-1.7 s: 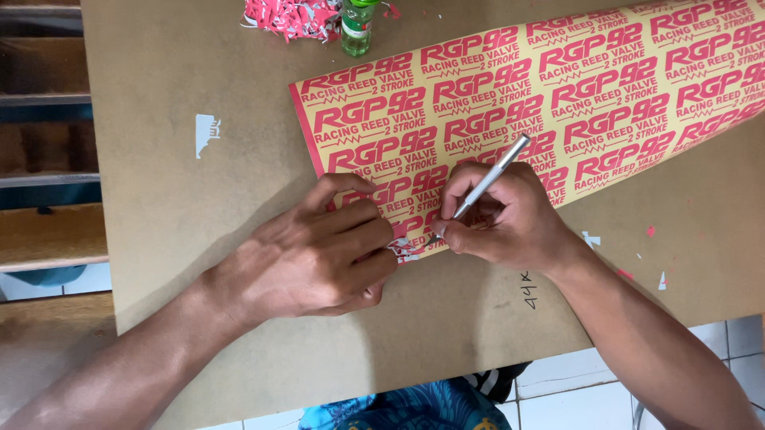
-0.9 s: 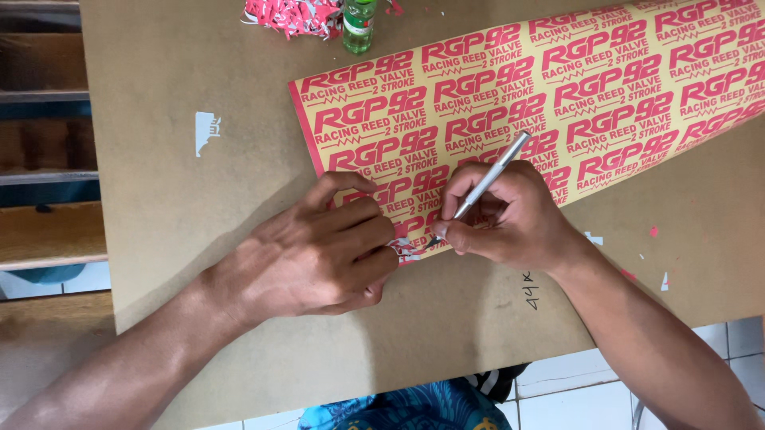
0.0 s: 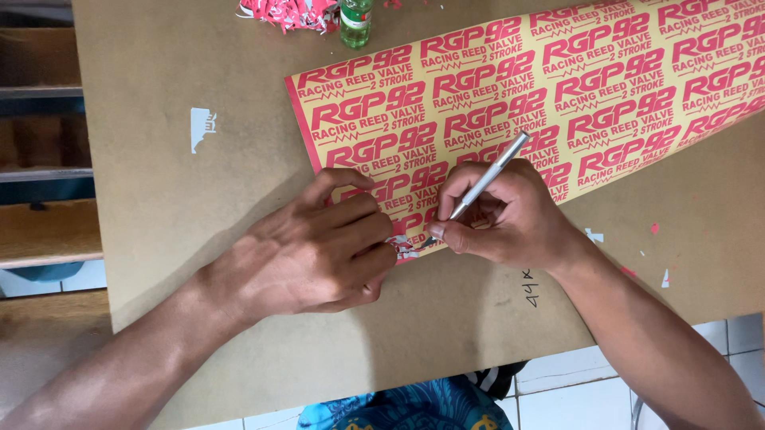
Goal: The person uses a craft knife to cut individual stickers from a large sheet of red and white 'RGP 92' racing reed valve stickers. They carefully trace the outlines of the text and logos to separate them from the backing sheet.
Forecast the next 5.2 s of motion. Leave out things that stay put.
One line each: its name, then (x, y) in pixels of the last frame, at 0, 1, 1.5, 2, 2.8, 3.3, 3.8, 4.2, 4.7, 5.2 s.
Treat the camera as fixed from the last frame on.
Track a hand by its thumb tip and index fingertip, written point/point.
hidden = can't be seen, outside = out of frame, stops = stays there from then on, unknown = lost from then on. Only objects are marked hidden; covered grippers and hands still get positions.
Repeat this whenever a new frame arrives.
silver craft knife: (480, 186) (478, 186) (486, 174) (489, 161) (470, 171) (469, 170) (475, 168) (470, 173) stops
left hand: (383, 241)/(362, 256) (376, 246)/(360, 254) (377, 249)/(355, 256) (372, 247)/(357, 259) stops
right hand: (427, 232)/(444, 224) (427, 230)/(443, 222) (434, 221)/(449, 208) (434, 195)/(447, 187) (416, 208)/(433, 200) stops

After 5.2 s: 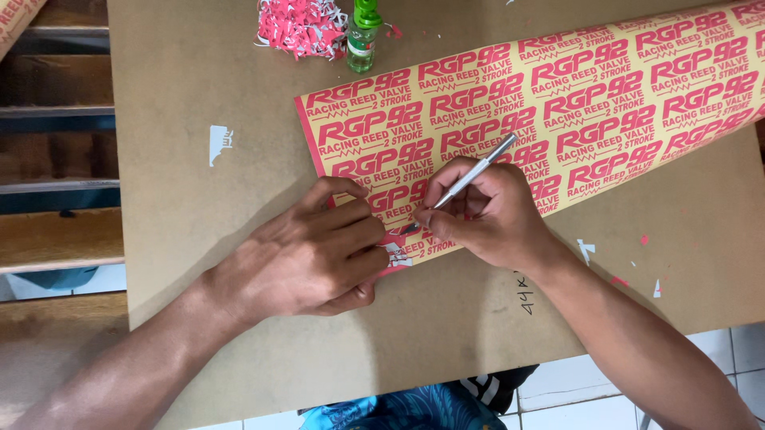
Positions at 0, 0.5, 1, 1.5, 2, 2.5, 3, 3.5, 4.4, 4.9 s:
left hand: (374, 259)/(358, 262) (372, 256)/(355, 264) (374, 256)/(356, 261) (376, 259)/(355, 267) (372, 268)/(357, 264) (374, 270)/(355, 279) (374, 261)/(353, 276) (376, 253)/(356, 267) (377, 264)/(357, 264) (364, 256)/(356, 257)
right hand: (417, 219)/(431, 209) (417, 217)/(431, 210) (414, 221)/(428, 212) (413, 224)/(424, 215) (413, 236)/(421, 218) (414, 230)/(423, 214) (420, 216)/(434, 207) (415, 228)/(425, 217) stops

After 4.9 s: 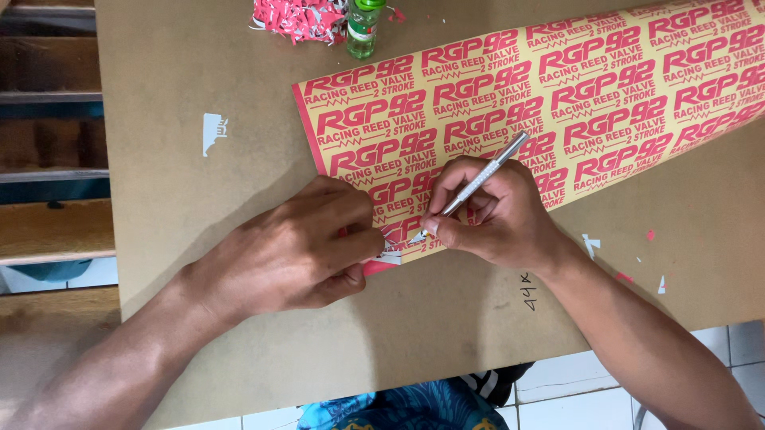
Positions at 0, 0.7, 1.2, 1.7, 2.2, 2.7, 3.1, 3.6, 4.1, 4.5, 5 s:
left hand: (365, 250)/(357, 252) (368, 269)/(363, 252) (374, 265)/(360, 252) (381, 267)/(360, 263) (376, 241)/(354, 253) (373, 246)/(373, 244) (363, 212)/(359, 242) (364, 215)/(354, 254) (362, 217)/(353, 243) (372, 233)/(343, 240) (369, 234)/(347, 244)

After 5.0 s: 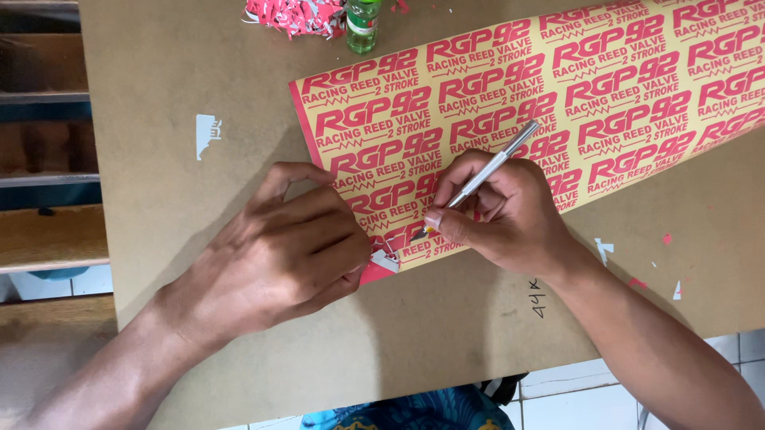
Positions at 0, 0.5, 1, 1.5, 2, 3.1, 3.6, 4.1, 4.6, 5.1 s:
silver craft knife: (478, 179) (479, 179) (481, 175) (484, 178) (476, 192) (471, 205) (469, 209) (467, 208) (468, 207) (473, 201)
left hand: (372, 243)/(348, 254) (362, 239)/(342, 259) (357, 242)/(334, 265) (364, 248)/(342, 269) (362, 264)/(344, 267) (352, 265)/(342, 268) (348, 267)/(344, 266) (346, 265)/(333, 272) stops
right hand: (428, 218)/(439, 206) (428, 218)/(440, 206) (427, 213)/(441, 201) (428, 211)/(445, 200) (418, 227)/(428, 213) (417, 240)/(421, 226) (417, 244)/(417, 227) (416, 239)/(419, 222) (413, 237)/(417, 220) (419, 230)/(426, 218)

